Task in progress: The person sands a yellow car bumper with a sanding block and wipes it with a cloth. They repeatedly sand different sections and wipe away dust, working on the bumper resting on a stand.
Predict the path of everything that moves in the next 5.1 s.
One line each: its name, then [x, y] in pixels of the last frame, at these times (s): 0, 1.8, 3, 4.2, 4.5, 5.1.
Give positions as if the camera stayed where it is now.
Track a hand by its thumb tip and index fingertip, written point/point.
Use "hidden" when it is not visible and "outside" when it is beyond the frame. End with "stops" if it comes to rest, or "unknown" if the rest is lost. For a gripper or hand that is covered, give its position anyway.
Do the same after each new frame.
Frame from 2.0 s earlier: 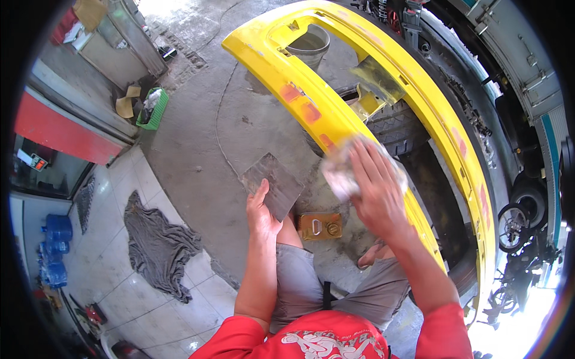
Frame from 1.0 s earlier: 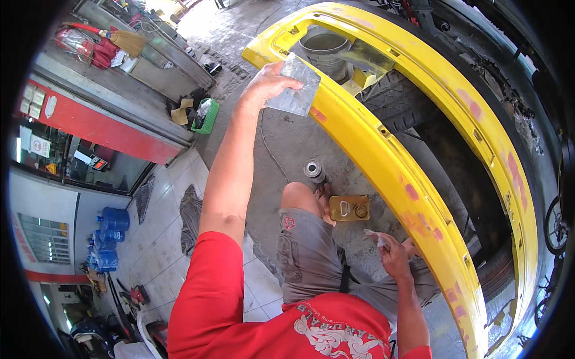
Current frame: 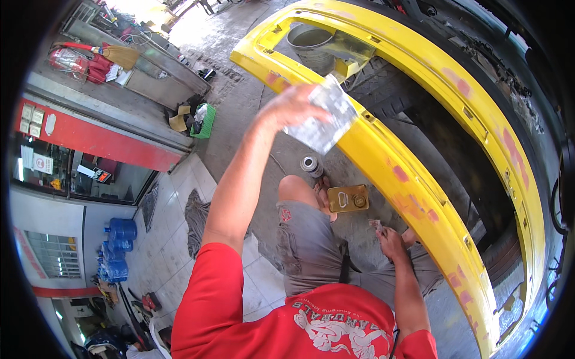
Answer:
flat gray rectangular sanding plate: [323, 115] [281, 171] hidden [259, 205] [282, 208] [293, 191]
crumpled white cloth: [377, 227] [350, 128] [348, 130] [487, 141] [443, 93] [449, 95]
left hand: [323, 112]/[325, 97] [282, 169]/[279, 159] [158, 312]/[111, 317] [238, 176]/[275, 178] [268, 178]/[300, 185] [285, 183]/[287, 166]
right hand: [378, 232]/[380, 230] [340, 141]/[338, 109] [330, 134]/[332, 108] [479, 142]/[480, 123] [435, 97]/[431, 77] [442, 98]/[439, 85]

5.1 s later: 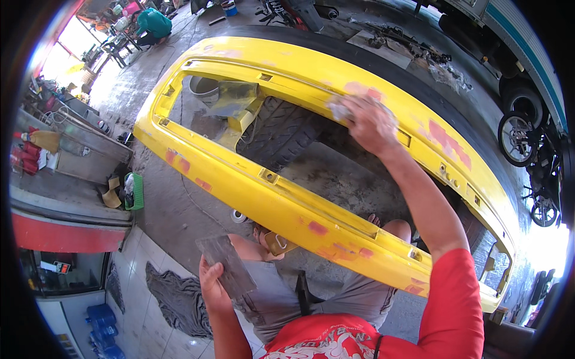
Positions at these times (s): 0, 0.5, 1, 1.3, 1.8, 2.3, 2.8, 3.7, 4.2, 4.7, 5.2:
flat gray rectangular sanding plate: [226, 265] [256, 108] [302, 56] [312, 60] [324, 64] [312, 62] [328, 67] [397, 97] [428, 118] [434, 124] [429, 121]
crumpled white cloth: [358, 111] [461, 188] [470, 202] [472, 203] [473, 204] [471, 202] [471, 201] [467, 196] [482, 212] stops
left hand: [216, 261]/[212, 242] [266, 125]/[264, 100] [307, 69]/[306, 59] [314, 70]/[315, 65] [320, 75]/[323, 70] [319, 68]/[320, 64] [322, 75]/[321, 70] [395, 109]/[389, 102] [425, 129]/[424, 122] [431, 135]/[429, 124] [424, 127]/[424, 123]
right hand: [350, 117]/[344, 104] [462, 188]/[465, 176] [463, 209]/[473, 194] [465, 209]/[476, 194] [467, 209]/[477, 194] [466, 209]/[475, 193] [465, 208]/[474, 193] [460, 206]/[471, 190] [475, 222]/[484, 207] [474, 217]/[483, 204] [474, 217]/[484, 204]

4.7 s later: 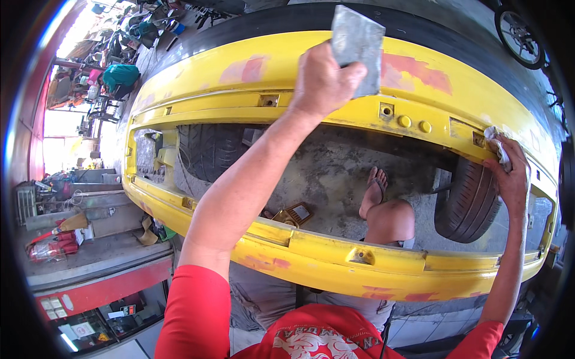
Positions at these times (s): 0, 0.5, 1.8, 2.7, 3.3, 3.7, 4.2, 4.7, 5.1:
flat gray rectangular sanding plate: [358, 50] [344, 50] [469, 74] [476, 85] [462, 65] [146, 200] [200, 263] [242, 284] outside
crumpled white cloth: [498, 147] [497, 147] [492, 144] [507, 153] [511, 151] [435, 113] [271, 105] [373, 285] [403, 336]
left hand: [358, 68]/[352, 54] [338, 63]/[339, 58] [465, 87]/[456, 84] [476, 94]/[464, 90] [465, 88]/[451, 78] [150, 208]/[133, 191] [207, 269]/[194, 258] [226, 291]/[232, 256] outside/[377, 357]
right hand: [488, 162]/[499, 137] [490, 161]/[500, 138] [483, 162]/[494, 137] [496, 166]/[509, 143] [508, 151]/[509, 144] [427, 119]/[439, 109] [226, 107]/[239, 98] [351, 299]/[345, 285] [390, 342]/[399, 313]

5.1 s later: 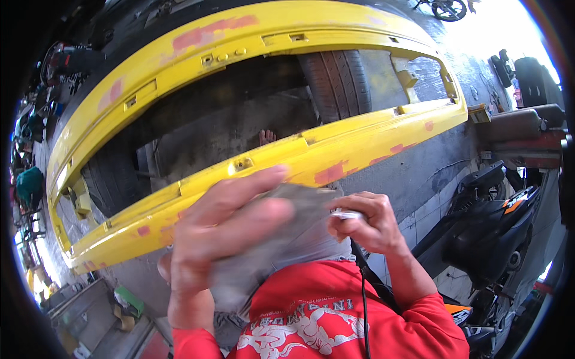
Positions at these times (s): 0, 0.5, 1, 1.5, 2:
flat gray rectangular sanding plate: [270, 235] [332, 193] [359, 175] [382, 167] [359, 174]
crumpled white cloth: [347, 216] [365, 224] [376, 215] [390, 207] [375, 215]
left hand: [268, 257]/[277, 199] [313, 189]/[332, 166] [346, 170]/[362, 150] [368, 156]/[381, 141] [343, 168]/[356, 150]
right hand: [334, 225]/[328, 204] [351, 183]/[338, 191] [373, 169]/[360, 174] [391, 161]/[379, 162] [371, 171]/[358, 179]

